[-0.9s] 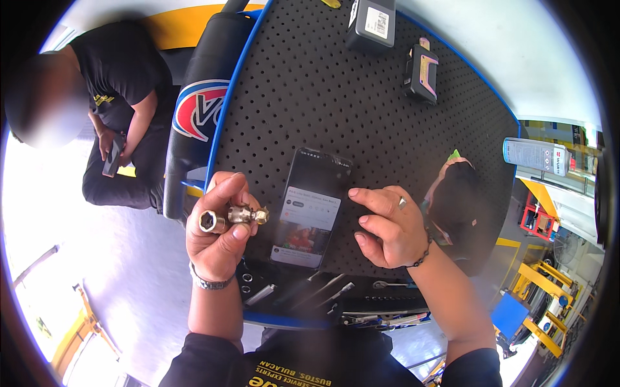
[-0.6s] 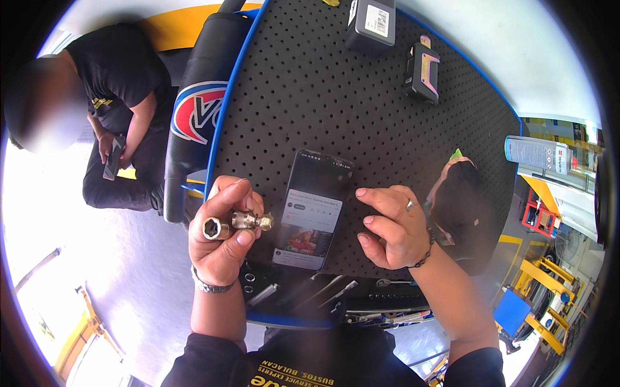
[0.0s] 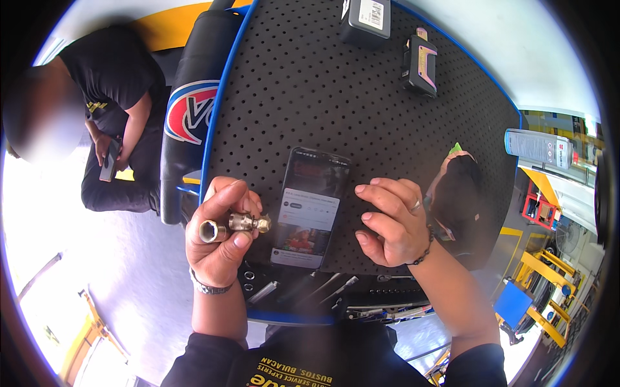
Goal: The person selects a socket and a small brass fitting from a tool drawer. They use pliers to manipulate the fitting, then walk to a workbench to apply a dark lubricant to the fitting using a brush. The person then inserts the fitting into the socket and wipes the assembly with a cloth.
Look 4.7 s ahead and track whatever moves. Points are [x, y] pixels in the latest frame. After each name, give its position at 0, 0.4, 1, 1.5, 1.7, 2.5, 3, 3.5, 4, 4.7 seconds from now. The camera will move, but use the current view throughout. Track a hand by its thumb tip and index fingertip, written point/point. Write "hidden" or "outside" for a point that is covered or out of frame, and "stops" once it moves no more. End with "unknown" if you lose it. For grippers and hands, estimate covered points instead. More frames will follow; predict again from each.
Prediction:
bunch of metal sockets with brass fitting: [232, 226] [239, 226] [218, 200] [216, 192] [216, 196] [221, 199] [223, 207] [197, 165] [178, 145] [205, 264]
left hand: [251, 248]/[234, 179] [252, 248]/[241, 176] [222, 210]/[225, 150] [219, 202]/[224, 138] [221, 203]/[229, 142] [228, 203]/[236, 148] [232, 213]/[237, 154] [220, 171]/[228, 112] [181, 151]/[189, 96] [220, 279]/[205, 212]
right hand: [361, 228]/[369, 216] [386, 234]/[408, 217] [425, 322]/[434, 323] [344, 363]/[353, 367] [345, 363]/[353, 368] [353, 357]/[358, 363] [360, 349]/[367, 353] [348, 359]/[357, 357] [350, 375]/[348, 375] [387, 345]/[387, 343]

